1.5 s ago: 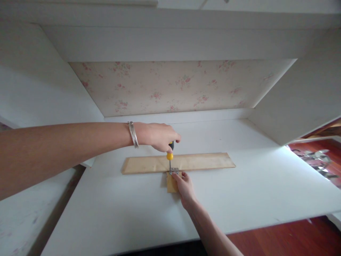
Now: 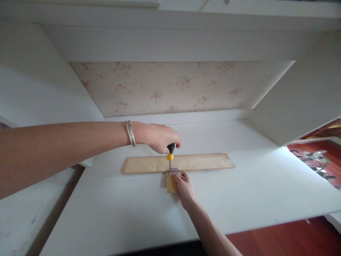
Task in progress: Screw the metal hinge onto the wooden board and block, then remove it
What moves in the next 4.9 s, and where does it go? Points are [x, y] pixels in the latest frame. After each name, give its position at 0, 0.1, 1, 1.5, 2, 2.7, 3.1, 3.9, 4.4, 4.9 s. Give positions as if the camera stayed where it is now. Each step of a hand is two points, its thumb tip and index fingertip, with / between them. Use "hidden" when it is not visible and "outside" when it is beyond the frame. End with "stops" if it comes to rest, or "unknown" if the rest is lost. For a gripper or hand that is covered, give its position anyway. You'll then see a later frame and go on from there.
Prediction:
left hand: [172, 157]/[180, 149] [174, 154]/[177, 146] [180, 149]/[176, 142] [178, 150]/[174, 143] [177, 153]/[178, 146] [181, 152]/[181, 140] stops

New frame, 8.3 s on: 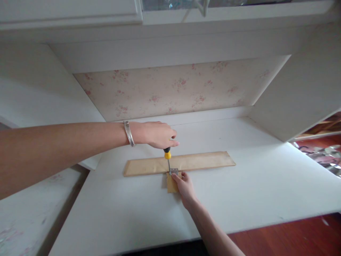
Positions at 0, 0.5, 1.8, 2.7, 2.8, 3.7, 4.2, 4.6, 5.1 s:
yellow and black screwdriver: [168, 154] [169, 151] [168, 153] [168, 151] [168, 150] [168, 149] [166, 149] [165, 149] [158, 150]
left hand: [177, 145]/[171, 142] [177, 145]/[172, 140] [177, 145]/[174, 140] [176, 142]/[171, 139] [174, 144]/[172, 140] [173, 143]/[172, 140] [168, 146]/[170, 141] [167, 145]/[168, 141] [161, 135]/[150, 141]

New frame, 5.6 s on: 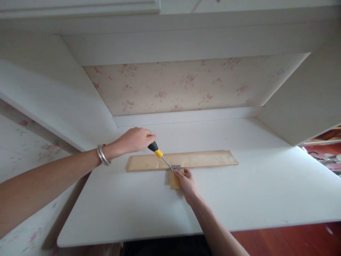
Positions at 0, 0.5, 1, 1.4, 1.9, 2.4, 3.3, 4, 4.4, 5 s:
yellow and black screwdriver: [158, 151] [151, 142] [116, 167] [109, 179] [116, 176] [120, 171] stops
left hand: [155, 136]/[145, 143] [144, 128]/[139, 139] [109, 177]/[113, 178] [102, 190]/[105, 192] [118, 183]/[113, 180] [123, 174]/[120, 171] [168, 166]/[171, 169] [173, 166]/[172, 168] [171, 167]/[169, 169] [150, 143]/[151, 145]

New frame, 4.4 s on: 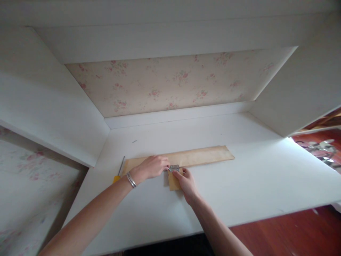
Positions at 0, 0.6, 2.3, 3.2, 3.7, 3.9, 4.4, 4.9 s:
yellow and black screwdriver: [116, 179] [116, 179] [107, 179] hidden [163, 149] [170, 147] [181, 146] [180, 148]
small metal screw: [169, 169] hidden [124, 147] stops
left hand: [169, 168]/[168, 170] [146, 145]/[147, 146] [116, 196]/[112, 185] [112, 161]/[111, 162] [156, 141]/[154, 142] [166, 139]/[162, 140] [176, 138]/[172, 139] [178, 139]/[174, 140]

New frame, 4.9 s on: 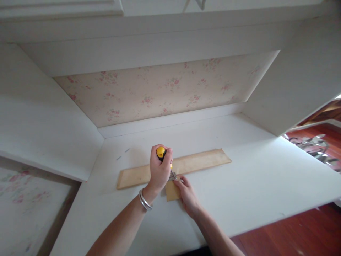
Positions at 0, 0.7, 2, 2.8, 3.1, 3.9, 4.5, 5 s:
left hand: [170, 149]/[166, 150] [174, 151]/[169, 151] [174, 160]/[173, 158] [166, 159]/[166, 155] [166, 161]/[169, 156] [167, 157]/[170, 153] [170, 156]/[165, 154] [164, 156]/[166, 153]

